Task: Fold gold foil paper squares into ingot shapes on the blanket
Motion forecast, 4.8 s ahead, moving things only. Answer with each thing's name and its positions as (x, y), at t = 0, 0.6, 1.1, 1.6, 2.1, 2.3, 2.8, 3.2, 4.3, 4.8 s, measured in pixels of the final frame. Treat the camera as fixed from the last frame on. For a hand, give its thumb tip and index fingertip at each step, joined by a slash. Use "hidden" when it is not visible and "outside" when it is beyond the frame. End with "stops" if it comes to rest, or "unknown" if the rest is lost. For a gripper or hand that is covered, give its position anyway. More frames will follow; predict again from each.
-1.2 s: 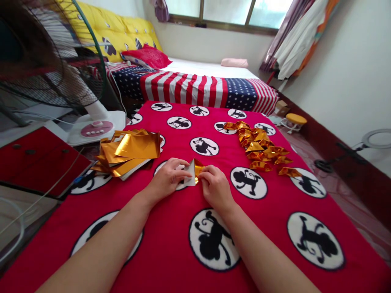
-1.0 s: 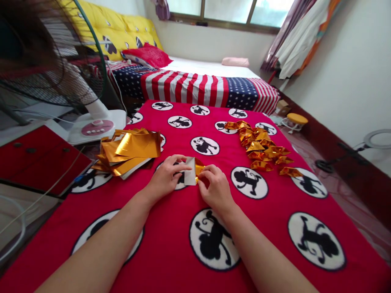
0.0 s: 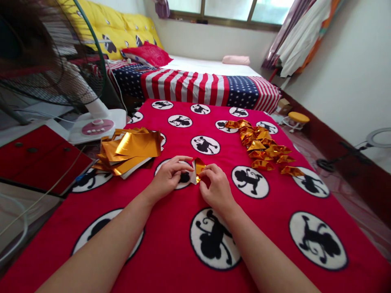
left hand: (184, 172)/(196, 171) (193, 183)/(196, 185) (195, 183)/(196, 183) (194, 179)/(192, 181) (194, 178)/(196, 177) (194, 178)/(199, 178) (194, 178)/(199, 178) (194, 178)/(199, 179) (184, 180)/(190, 175) (188, 175)/(189, 177)

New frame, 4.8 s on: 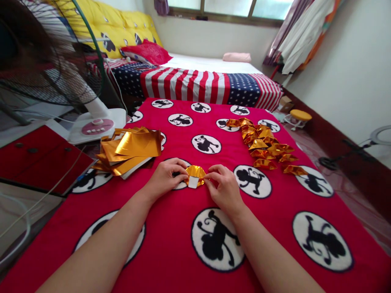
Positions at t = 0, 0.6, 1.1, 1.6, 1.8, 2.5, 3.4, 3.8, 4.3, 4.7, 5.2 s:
left hand: (188, 175)/(190, 176) (189, 175)/(191, 178) (189, 183)/(194, 180) (190, 176)/(192, 177) (190, 173)/(191, 174) (191, 171)/(190, 174) (191, 170)/(188, 169) (190, 173)/(190, 169) (195, 176)/(194, 175) (196, 174)/(195, 177) (197, 173)/(194, 182)
right hand: (207, 179)/(203, 179) (207, 176)/(203, 180) (207, 181)/(201, 181) (205, 177)/(204, 178) (205, 173)/(205, 177) (206, 172)/(206, 175) (209, 172)/(209, 174) (208, 172)/(208, 170) (201, 174)/(200, 176) (203, 173)/(202, 176) (203, 172)/(204, 178)

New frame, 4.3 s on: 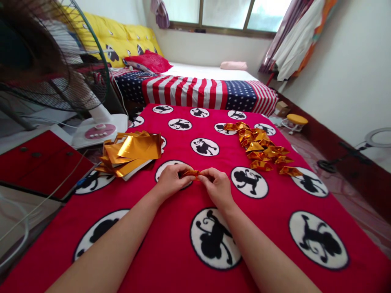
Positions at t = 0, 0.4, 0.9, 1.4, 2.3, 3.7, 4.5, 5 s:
gold foil paper ingot: (194, 174) (195, 175) (198, 177) (199, 174) (195, 175) (199, 168) stops
left hand: (194, 178)/(193, 176) (195, 175)/(194, 179) (196, 174)/(193, 182) (195, 172)/(188, 183) (198, 175)/(194, 180) (190, 165)/(185, 179) (191, 167)/(187, 179) (195, 173)/(196, 168)
right hand: (200, 176)/(199, 177) (202, 174)/(201, 177) (202, 173)/(202, 179) (205, 170)/(206, 176) (201, 175)/(204, 183) (209, 169)/(210, 176) (208, 170)/(205, 171) (210, 169)/(209, 170)

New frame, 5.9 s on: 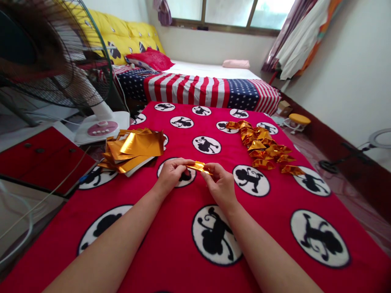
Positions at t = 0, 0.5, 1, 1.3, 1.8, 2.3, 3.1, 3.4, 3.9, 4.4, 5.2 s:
left hand: (185, 168)/(195, 163) (194, 171)/(198, 167) (192, 171)/(198, 167) (190, 168)/(190, 165) (189, 168)/(188, 170) (189, 170)/(188, 173) (194, 168)/(189, 173) (194, 168)/(190, 173) (194, 166)/(189, 175) (193, 164)/(190, 177) (191, 163)/(189, 175)
right hand: (203, 172)/(204, 168) (202, 172)/(204, 169) (210, 172)/(207, 168) (212, 172)/(208, 171) (210, 171)/(207, 171) (210, 172)/(206, 172) (208, 172)/(204, 172) (208, 171)/(204, 172) (207, 172)/(203, 174) (206, 173)/(201, 174) (206, 168)/(207, 178)

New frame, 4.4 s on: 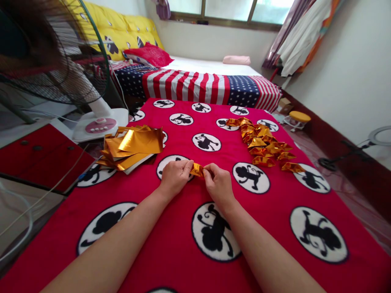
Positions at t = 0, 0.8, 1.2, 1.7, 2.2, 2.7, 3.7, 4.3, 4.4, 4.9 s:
gold foil paper ingot: (197, 169) (197, 167) (199, 169) (198, 168) (198, 169) (205, 166) (205, 164) (203, 158) (202, 154) (219, 136)
left hand: (192, 161)/(190, 174) (190, 161)/(189, 172) (192, 163)/(189, 172) (192, 161)/(190, 173) (193, 162)/(188, 171) (188, 156)/(188, 166) (200, 170)/(198, 169) (194, 161)/(189, 172) (193, 157)/(189, 167) (210, 136)/(205, 142)
right hand: (206, 170)/(201, 172) (206, 165)/(207, 175) (208, 165)/(208, 177) (208, 166)/(209, 178) (208, 167)/(209, 179) (214, 165)/(219, 176) (213, 160)/(212, 165) (217, 159)/(218, 156) (219, 159)/(219, 158) (226, 145)/(225, 144)

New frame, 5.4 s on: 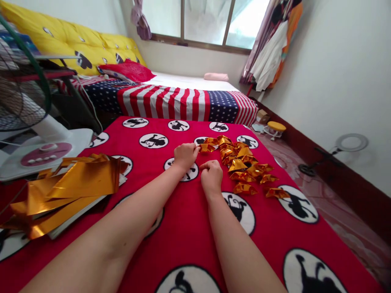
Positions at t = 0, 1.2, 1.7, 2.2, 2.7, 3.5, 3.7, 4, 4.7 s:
gold foil sheet with white back: (82, 180) (82, 180) (73, 182) (125, 168) (162, 210) (162, 225) (160, 220) (165, 201) (167, 197)
left hand: (199, 148)/(194, 151) (194, 179)/(196, 170) (130, 185)/(100, 164) (95, 173)/(116, 159) (146, 183)/(154, 177) (162, 219)/(172, 203) (160, 217)/(168, 207) (161, 213)/(167, 209) (165, 198)/(154, 174)
right hand: (207, 171)/(199, 169) (199, 171)/(197, 166) (194, 176)/(196, 167) (187, 184)/(193, 164) (189, 204)/(173, 204) (185, 209)/(175, 212) (183, 211)/(171, 219) (180, 208)/(177, 213) (178, 197)/(185, 183)

